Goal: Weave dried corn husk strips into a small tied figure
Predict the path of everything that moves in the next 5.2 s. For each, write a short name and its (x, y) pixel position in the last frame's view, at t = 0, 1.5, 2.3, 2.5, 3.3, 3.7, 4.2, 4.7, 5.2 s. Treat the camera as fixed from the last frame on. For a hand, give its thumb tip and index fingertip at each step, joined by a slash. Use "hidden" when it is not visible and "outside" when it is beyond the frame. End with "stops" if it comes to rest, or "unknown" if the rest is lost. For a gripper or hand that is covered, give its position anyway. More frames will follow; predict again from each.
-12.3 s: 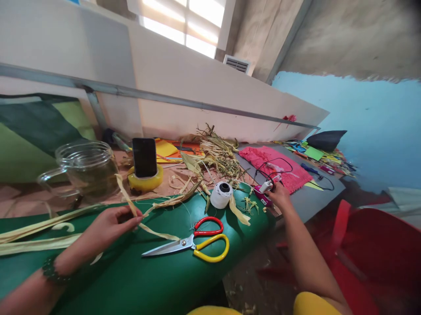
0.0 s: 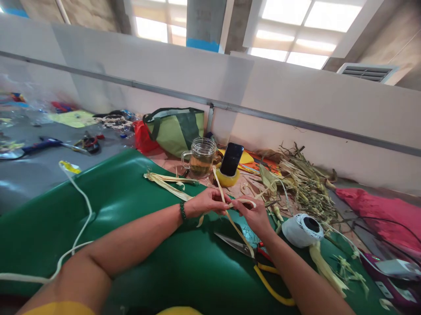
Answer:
tied corn husk figure: (228, 207) (228, 206) (226, 208) (225, 208) (225, 206) (227, 207) (226, 208) (226, 210) (223, 216)
left hand: (233, 207)/(232, 204) (233, 211)/(230, 209) (233, 212)/(228, 212) (232, 210)/(228, 210) (232, 208)/(229, 207) (233, 208)/(229, 207) (234, 209)/(228, 209) (230, 214)/(231, 200) (230, 226)/(235, 207)
right hand: (232, 200)/(232, 207) (229, 202)/(230, 208) (234, 197)/(235, 212) (246, 191)/(243, 206) (238, 196)/(238, 208) (235, 196)/(238, 205) (233, 199)/(231, 211) (236, 206)/(233, 203) (231, 203)/(233, 208)

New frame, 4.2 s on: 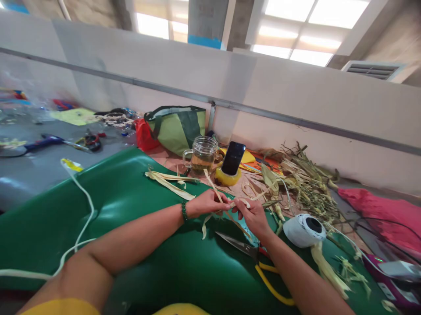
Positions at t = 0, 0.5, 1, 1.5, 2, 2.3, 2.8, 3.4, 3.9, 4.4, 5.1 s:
tied corn husk figure: (228, 207) (227, 209) (225, 215) (220, 238) (221, 230) (224, 206) stops
pale corn husk strip: (180, 179) (180, 179) (180, 179) (180, 179) (195, 176) (236, 194) (217, 196) (239, 199) (229, 203) (230, 202) (233, 198)
left hand: (236, 209)/(230, 208) (232, 214)/(233, 200) (231, 225)/(236, 206) (217, 262)/(223, 253) (222, 253)/(225, 244) (230, 209)/(229, 208) (235, 202)/(228, 205) (231, 207)/(227, 209) (230, 205)/(228, 208) (231, 203)/(227, 207) (235, 200)/(231, 202)
right hand: (234, 199)/(232, 211) (237, 205)/(234, 202) (232, 202)/(235, 207) (196, 192)/(196, 195) (206, 173)/(207, 178) (237, 184)/(241, 187) (231, 198)/(232, 205) (248, 185)/(246, 196) (240, 194)/(244, 193) (231, 197)/(235, 206) (234, 198)/(236, 195)

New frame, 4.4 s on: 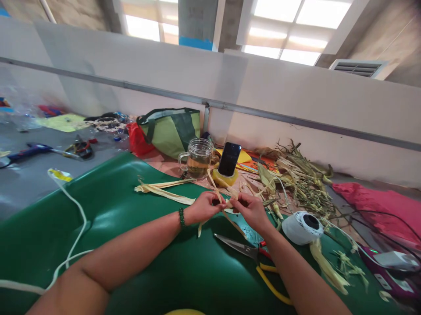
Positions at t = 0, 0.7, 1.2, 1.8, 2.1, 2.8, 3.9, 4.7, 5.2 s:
scissors with red and yellow handles: (255, 254) (255, 254) (255, 254) (255, 254) (255, 254) (252, 254) (310, 281) (264, 264) (237, 254)
tied corn husk figure: (224, 206) (223, 206) (222, 208) (228, 208) (229, 214) (232, 214) (228, 209) (216, 189) (215, 196)
pale corn husk strip: (229, 204) (231, 200) (227, 202) (235, 198) (225, 206) (222, 206) (204, 188) (191, 208) (193, 221)
left hand: (229, 206)/(226, 209) (233, 203)/(229, 205) (233, 203)/(226, 209) (223, 195)/(221, 185) (234, 212)/(232, 211) (233, 206)/(225, 208) (224, 191)/(221, 189) (212, 189)/(205, 193) (216, 198)/(208, 203)
right hand: (229, 200)/(234, 208) (232, 200)/(234, 197) (227, 200)/(229, 207) (246, 196)/(254, 205) (224, 219)/(233, 229) (258, 251)/(253, 245) (291, 291)/(290, 263) unknown

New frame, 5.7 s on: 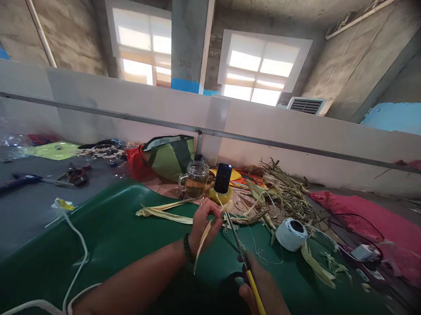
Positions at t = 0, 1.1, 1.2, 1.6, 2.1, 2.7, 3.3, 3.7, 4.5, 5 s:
scissors with red and yellow handles: (245, 262) (270, 238) (272, 230) (267, 235) (270, 238) (272, 244) stops
tied corn husk figure: (223, 211) (236, 220) (237, 219) (235, 220) (234, 221) (230, 219) (233, 220) (233, 221) (234, 224) (227, 225)
pale corn husk strip: (203, 238) (212, 222) (213, 216) (215, 212) (219, 215) (222, 210) (233, 208) (243, 214) (237, 219) (233, 217)
left hand: (224, 212)/(216, 218) (237, 219)/(228, 216) (236, 216)/(226, 214) (233, 215)/(225, 215) (235, 219)/(228, 214) (228, 211)/(223, 207) (222, 199)/(220, 197) (232, 216)/(229, 219) (234, 224)/(233, 221) (236, 222)/(228, 223)
right hand: (237, 282)/(235, 263) (263, 236)/(269, 243) (268, 233)/(274, 233) (267, 239)/(270, 239) (267, 238)/(269, 237) (235, 225)/(235, 231) (245, 218)/(248, 222) (240, 214)/(243, 216) (237, 222)/(240, 223) (237, 225)/(238, 225)

